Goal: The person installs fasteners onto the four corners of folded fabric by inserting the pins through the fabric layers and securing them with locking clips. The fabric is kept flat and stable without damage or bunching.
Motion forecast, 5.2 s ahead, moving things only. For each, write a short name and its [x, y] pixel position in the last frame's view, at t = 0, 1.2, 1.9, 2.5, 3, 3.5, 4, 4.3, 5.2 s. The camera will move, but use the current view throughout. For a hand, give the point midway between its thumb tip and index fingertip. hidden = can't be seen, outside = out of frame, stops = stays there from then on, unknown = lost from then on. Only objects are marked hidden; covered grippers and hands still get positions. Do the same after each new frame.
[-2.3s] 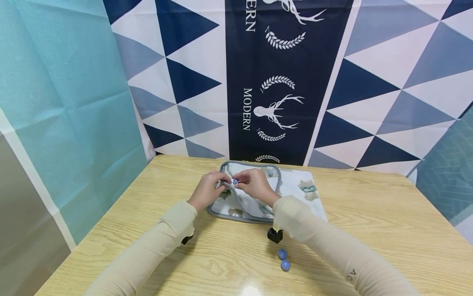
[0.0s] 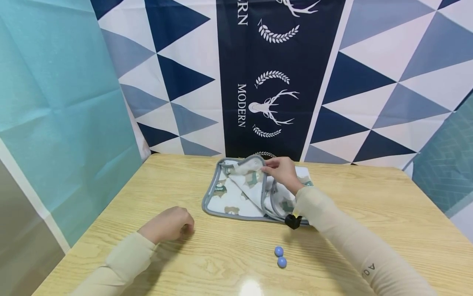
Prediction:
left hand: [192, 233] [190, 235] [194, 231] [197, 229] [214, 210] [224, 194] [228, 188] [229, 181] [226, 186]
right hand: [270, 167] [264, 174] [227, 212] [230, 205] [237, 194] [239, 185] [235, 186] [234, 188] [270, 233]

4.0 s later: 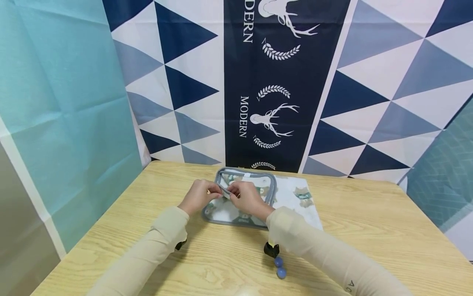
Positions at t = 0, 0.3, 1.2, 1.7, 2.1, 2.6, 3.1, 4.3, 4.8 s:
round blue fastener: [279, 262] [279, 262] [279, 262] [279, 262] [279, 259] [258, 218] [242, 187] [235, 185] [235, 186]
right hand: [236, 194] [235, 195] [270, 240] [288, 258] [285, 258] [265, 219] [248, 189] [243, 184] [242, 186]

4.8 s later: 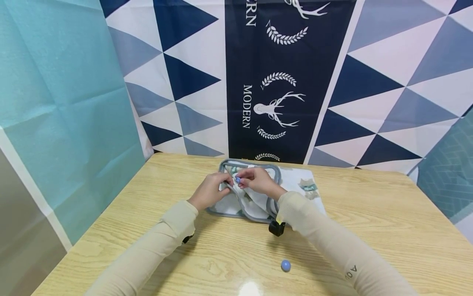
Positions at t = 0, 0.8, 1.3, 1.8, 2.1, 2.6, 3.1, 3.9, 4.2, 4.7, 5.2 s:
left hand: [239, 188] [237, 183] [233, 183] [213, 222] [197, 234] [190, 231] [191, 234] [198, 230] [202, 228] [206, 225] [217, 209]
right hand: [246, 180] [242, 181] [247, 180] [268, 165] [277, 167] [279, 172] [280, 169] [230, 196] [224, 214] [228, 207] [233, 188]

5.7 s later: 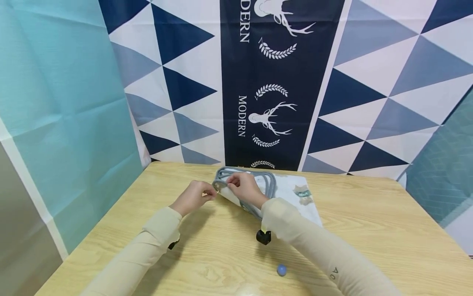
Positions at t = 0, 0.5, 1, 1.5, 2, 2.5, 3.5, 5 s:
round blue fastener: [282, 270] [282, 270] [282, 270] [282, 270] [282, 270] [279, 268] [245, 196] [231, 184]
left hand: [223, 199] [224, 195] [226, 187] [225, 191] [223, 192] [222, 191] [225, 193] [231, 190]
right hand: [235, 185] [232, 188] [231, 190] [233, 194] [253, 217] [286, 268] [252, 199] [240, 186]

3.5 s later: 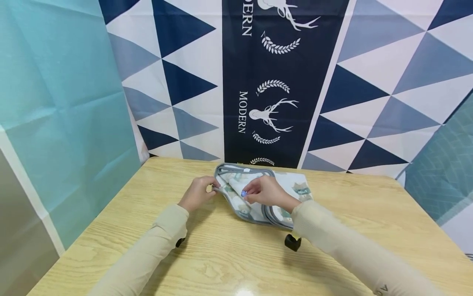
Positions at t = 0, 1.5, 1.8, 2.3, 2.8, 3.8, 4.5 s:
round blue fastener: [245, 194] [231, 181] [231, 181] [231, 180] [230, 182] [222, 190] [215, 205]
left hand: [225, 190] [231, 187] [231, 187] [231, 188] [230, 188] [224, 192] [213, 211]
right hand: [252, 197] [240, 183] [239, 183] [239, 183] [237, 184] [280, 183] [305, 208]

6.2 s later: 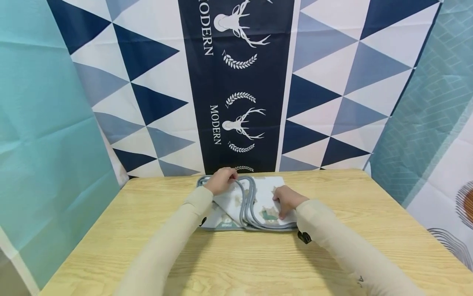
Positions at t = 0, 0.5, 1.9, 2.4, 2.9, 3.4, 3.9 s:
left hand: [242, 180] [219, 193] [246, 180] [250, 177] [250, 180] [233, 183] [207, 196]

